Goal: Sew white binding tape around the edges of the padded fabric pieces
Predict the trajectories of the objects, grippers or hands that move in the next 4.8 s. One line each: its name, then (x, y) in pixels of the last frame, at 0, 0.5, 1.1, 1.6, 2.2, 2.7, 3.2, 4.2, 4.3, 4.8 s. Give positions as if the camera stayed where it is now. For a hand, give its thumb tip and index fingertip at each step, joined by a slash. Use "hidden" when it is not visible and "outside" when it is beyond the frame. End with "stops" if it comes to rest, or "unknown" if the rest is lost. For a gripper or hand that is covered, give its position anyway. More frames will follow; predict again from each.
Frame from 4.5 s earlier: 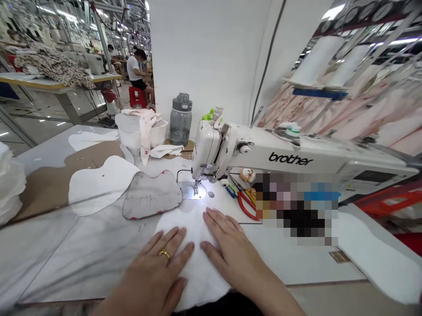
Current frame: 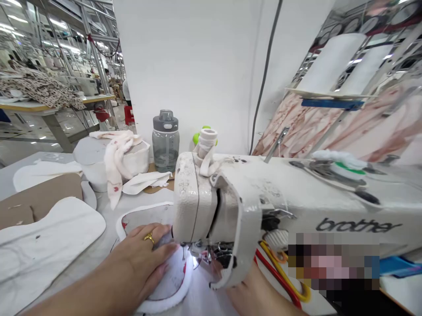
grey sewing template with red marks: (153, 250) (152, 247) (142, 244) (135, 251) (134, 260) (136, 266) (140, 269) (140, 238) (139, 238) (129, 272)
white padded fabric piece: (154, 253) (152, 250) (142, 247) (135, 253) (134, 262) (136, 268) (140, 271) (140, 238) (139, 238) (129, 274)
left hand: (161, 266)/(178, 249) (164, 268)/(179, 271) (159, 264)/(178, 248) (161, 277)/(178, 252) (155, 290)/(176, 267) (162, 297)/(178, 264) (164, 299)/(180, 266) (167, 267)/(180, 260) (166, 265)/(179, 259) (166, 276)/(176, 265)
right hand: (207, 254)/(199, 271) (187, 292)/(187, 273) (192, 277)/(187, 258) (193, 282)/(189, 267) (192, 291)/(186, 272) (193, 289)/(187, 276) (197, 286)/(188, 273) (194, 283)/(184, 265) (193, 285)/(184, 267) (194, 287)/(182, 263)

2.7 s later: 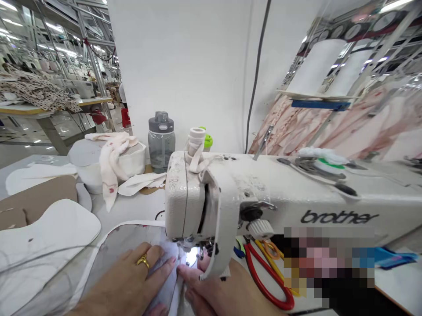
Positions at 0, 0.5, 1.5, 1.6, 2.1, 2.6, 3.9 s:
grey sewing template with red marks: (132, 268) (135, 270) (136, 239) (135, 239) (124, 273) (137, 291) (147, 290)
white padded fabric piece: (132, 269) (135, 272) (136, 239) (135, 239) (124, 275) (139, 293) (148, 293)
left hand: (158, 298)/(174, 264) (160, 300)/(175, 265) (162, 267)/(176, 260) (162, 265)/(175, 259) (161, 276)/(172, 265) (152, 285)/(171, 280) (168, 281)/(176, 250)
right hand: (189, 289)/(183, 276) (192, 285)/(184, 272) (190, 282)/(180, 265) (188, 284)/(180, 267) (190, 286)/(178, 263) (193, 283)/(186, 271) (192, 281)/(187, 268)

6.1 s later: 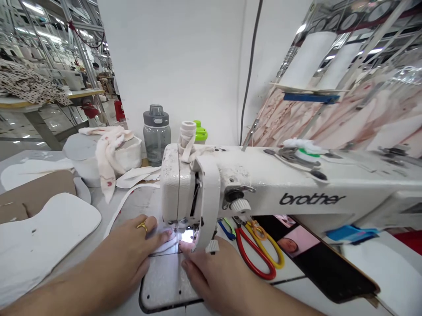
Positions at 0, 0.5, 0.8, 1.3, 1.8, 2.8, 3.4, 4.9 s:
grey sewing template with red marks: hidden (132, 240) (131, 243) (126, 254) (125, 261) (133, 251) (133, 235) (131, 264)
white padded fabric piece: (142, 219) (132, 242) (131, 244) (126, 256) (125, 263) (133, 253) (133, 237) (132, 266)
right hand: (185, 261)/(180, 251) (185, 261)/(182, 255) (186, 261)/(183, 257) (188, 263)/(182, 257) (188, 262)/(190, 265) (187, 265)/(183, 261) (187, 266)/(180, 258) (188, 268)/(178, 255)

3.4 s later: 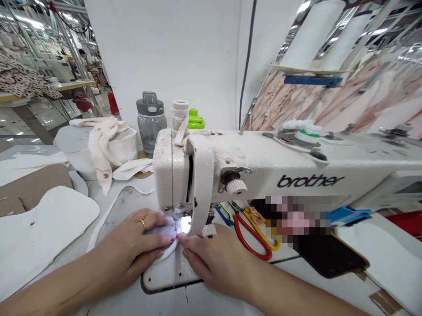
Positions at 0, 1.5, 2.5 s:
grey sewing template with red marks: (132, 224) (131, 251) (144, 247)
white padded fabric piece: (132, 226) (133, 253) (145, 250)
left hand: (159, 244)/(176, 239) (153, 250)/(169, 238) (163, 243)/(170, 224)
right hand: (186, 250)/(180, 243) (187, 252)/(177, 241) (189, 245)/(195, 253)

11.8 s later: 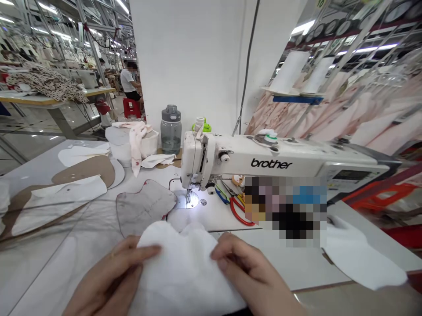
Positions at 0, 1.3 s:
white padded fabric piece: (183, 272) (179, 264)
right hand: (220, 255)/(212, 262) (209, 245)/(196, 244)

